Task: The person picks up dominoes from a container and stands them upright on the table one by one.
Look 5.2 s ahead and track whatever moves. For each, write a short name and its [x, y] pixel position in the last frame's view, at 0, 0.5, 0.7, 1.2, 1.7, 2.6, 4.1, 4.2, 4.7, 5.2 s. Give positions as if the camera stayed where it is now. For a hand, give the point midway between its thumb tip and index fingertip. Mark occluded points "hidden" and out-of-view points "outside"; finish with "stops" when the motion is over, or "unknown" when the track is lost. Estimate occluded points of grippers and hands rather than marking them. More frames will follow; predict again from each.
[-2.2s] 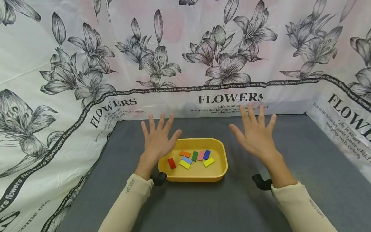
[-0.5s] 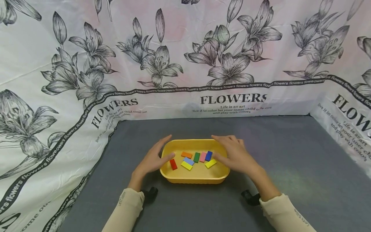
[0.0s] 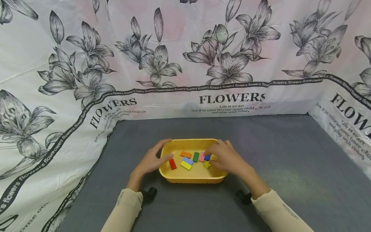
yellow domino: [208, 164] [208, 165] [207, 165] [208, 165] [205, 157] [235, 149] [237, 154] stops
right hand: [209, 159] [210, 163] [210, 164] [209, 164] [207, 157] [237, 148] [238, 150] [237, 148] [220, 147] [212, 152]

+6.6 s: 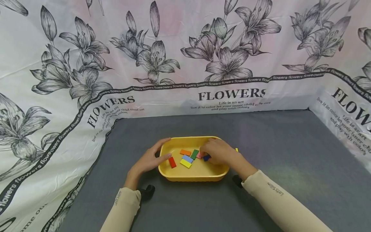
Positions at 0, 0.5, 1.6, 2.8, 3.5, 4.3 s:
dark blue domino: [207, 158] [207, 158] [234, 138] [242, 152] stops
right hand: [209, 158] [207, 158] [235, 140] [244, 152] [244, 153] [241, 146]

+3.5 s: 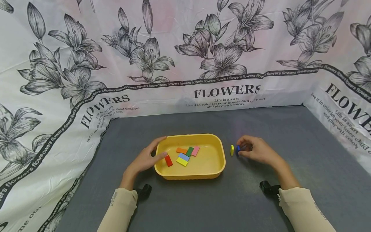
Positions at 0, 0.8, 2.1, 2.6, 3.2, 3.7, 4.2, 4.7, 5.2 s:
pink domino: [195, 151] [195, 151] [195, 151] [195, 151] [194, 153] [195, 154] [195, 156] [197, 155] [207, 142]
right hand: [240, 150] [237, 143] [202, 149] [199, 150] [196, 153] [197, 155] [197, 157] [197, 156] [209, 143]

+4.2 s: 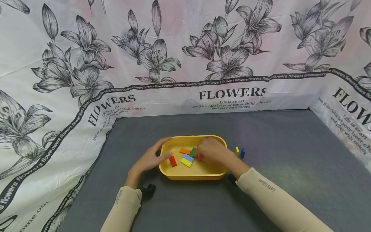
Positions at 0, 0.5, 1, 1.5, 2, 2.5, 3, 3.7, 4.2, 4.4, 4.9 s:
pink domino: [199, 157] [202, 156] [212, 143] [237, 136] [250, 142] [250, 149] [250, 152] stops
right hand: [201, 158] [201, 158] [214, 145] [238, 137] [250, 143] [251, 149] [251, 153] [251, 153] [247, 145] [242, 143] [225, 145]

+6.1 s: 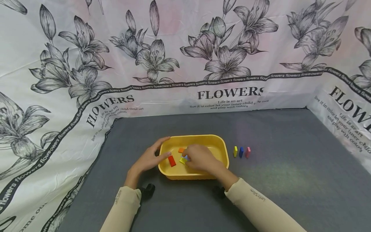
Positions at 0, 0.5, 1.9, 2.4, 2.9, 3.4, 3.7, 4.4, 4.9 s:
yellow domino: [183, 161] [183, 164] [185, 162] [196, 149] [224, 139] [251, 139] [255, 143] [254, 151] [254, 152]
right hand: [189, 160] [186, 164] [188, 162] [198, 150] [225, 140] [253, 139] [257, 142] [256, 150] [256, 151]

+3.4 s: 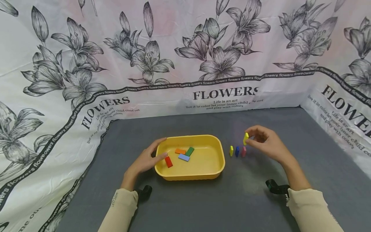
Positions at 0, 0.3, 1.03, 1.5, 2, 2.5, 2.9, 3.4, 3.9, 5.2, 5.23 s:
yellow domino: [246, 139] [250, 142] [249, 150] stops
right hand: [247, 138] [252, 141] [251, 149] [251, 150] [251, 147] [239, 142] [216, 144] [193, 154] [190, 153] [194, 154] [194, 154]

